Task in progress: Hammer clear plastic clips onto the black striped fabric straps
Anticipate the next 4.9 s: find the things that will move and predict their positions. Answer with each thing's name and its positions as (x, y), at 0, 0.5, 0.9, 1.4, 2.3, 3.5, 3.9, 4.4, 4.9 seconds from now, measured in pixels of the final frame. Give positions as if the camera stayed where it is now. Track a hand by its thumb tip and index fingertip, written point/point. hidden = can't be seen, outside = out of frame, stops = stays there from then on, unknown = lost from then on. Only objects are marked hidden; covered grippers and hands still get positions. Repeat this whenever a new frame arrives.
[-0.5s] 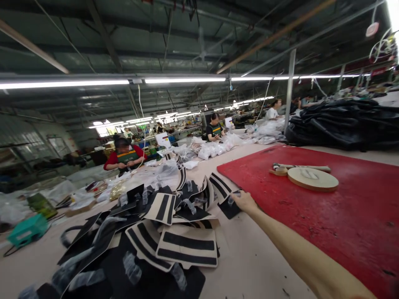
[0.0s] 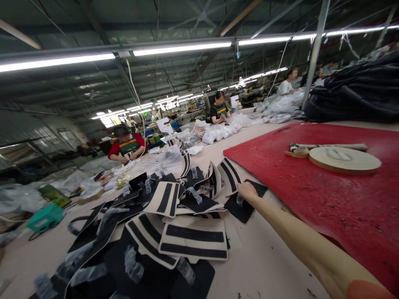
black striped strap with plastic-wrapped handle: (260, 221) (303, 290) hidden hidden hidden hidden hidden hidden hidden

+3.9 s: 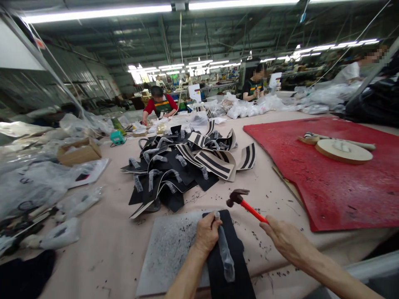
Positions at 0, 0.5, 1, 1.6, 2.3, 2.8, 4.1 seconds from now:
claw hammer with red and black handle: (257, 215) (264, 225) (264, 225) (264, 225) (264, 225) (266, 228) (256, 218)
small white-wrapped punch tool: (217, 216) (214, 215) (188, 205) (205, 215) (208, 219) (211, 222) (212, 221)
black striped strap with plastic-wrapped handle: (228, 257) (227, 259) (226, 245) (221, 262) stops
left hand: (218, 221)/(222, 221) (218, 216)/(218, 219) (194, 205)/(193, 207) (210, 217)/(209, 217) (212, 222)/(213, 220) (212, 225)/(216, 227) (213, 226)/(217, 226)
right hand: (264, 225)/(269, 233) (235, 268)/(218, 255) (219, 227)/(223, 212) (208, 249)/(213, 246) (213, 246)/(213, 239) (263, 233)/(266, 236) (244, 239)/(235, 221)

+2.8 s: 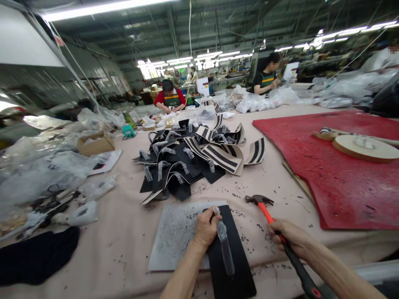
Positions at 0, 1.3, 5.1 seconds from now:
claw hammer with red and black handle: (272, 222) (267, 213) (267, 213)
right hand: (269, 226)/(272, 229) (249, 230)/(240, 212) (247, 152)/(246, 157)

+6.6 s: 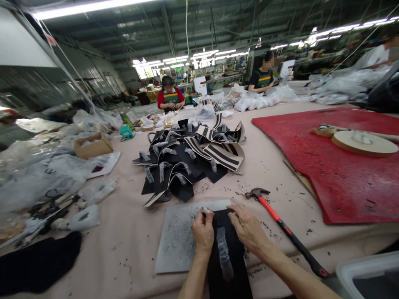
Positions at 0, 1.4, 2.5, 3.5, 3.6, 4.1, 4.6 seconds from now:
claw hammer with red and black handle: (274, 216) (274, 216) (252, 212) (272, 214) stops
small white-wrapped punch tool: (206, 212) (218, 207) (222, 211) (222, 211) (221, 209) (190, 199) (217, 202)
black striped strap with plastic-wrapped handle: (227, 254) (234, 250) (234, 251) (235, 252) (235, 251) (230, 231) (237, 248)
left hand: (212, 212)/(211, 212) (221, 210)/(222, 208) (222, 216)/(228, 215) (223, 215)/(227, 215) (222, 213)/(225, 213) (195, 198)/(195, 199) (221, 203)/(221, 202)
right hand: (230, 220)/(223, 210) (227, 233)/(225, 226) (259, 215)/(265, 222) (241, 248)/(224, 238) (237, 248)/(223, 241) (234, 220)/(233, 210) (229, 224)/(227, 218)

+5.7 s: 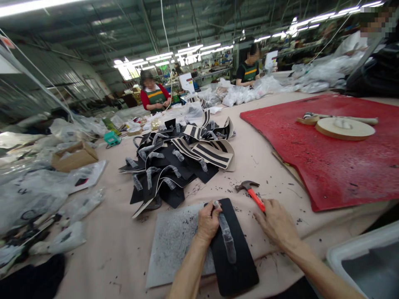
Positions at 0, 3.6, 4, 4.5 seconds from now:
small white-wrapped punch tool: (217, 205) hidden (188, 210) (205, 204)
black striped strap with plastic-wrapped handle: (212, 154) (212, 148) (221, 228) (224, 244)
right hand: (257, 213)/(257, 208) (215, 157)/(217, 156) (232, 231)/(227, 220) (239, 247)/(240, 226)

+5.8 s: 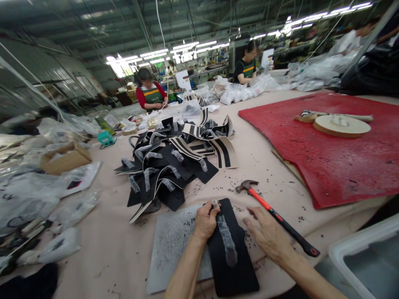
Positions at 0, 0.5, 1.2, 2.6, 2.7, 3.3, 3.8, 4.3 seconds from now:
claw hammer with red and black handle: (266, 205) (266, 210) (267, 197) (269, 211) stops
small white-wrapped punch tool: (215, 203) (217, 205) (218, 206) (205, 200) (194, 200) (158, 211) (154, 224) (199, 209)
black striped strap with plastic-wrapped handle: (229, 248) (231, 250) (230, 248) (231, 250) (229, 250) (244, 243) (241, 247) (235, 252)
grey punching board: (183, 247) (183, 247) (183, 247) (183, 247) (183, 247) (196, 242) (192, 249) (187, 258)
left hand: (217, 208)/(221, 205) (218, 209)/(223, 206) (218, 210)/(222, 209) (210, 202)/(210, 203) (198, 201)/(197, 202) (163, 212)/(164, 211) (158, 225)/(158, 223) (203, 210)/(202, 206)
right hand: (248, 219)/(247, 212) (266, 215)/(267, 219) (263, 209)/(267, 214) (233, 243)/(220, 239) (235, 234)/(224, 230) (236, 217)/(239, 212) (231, 218)/(231, 210) (222, 227)/(222, 219)

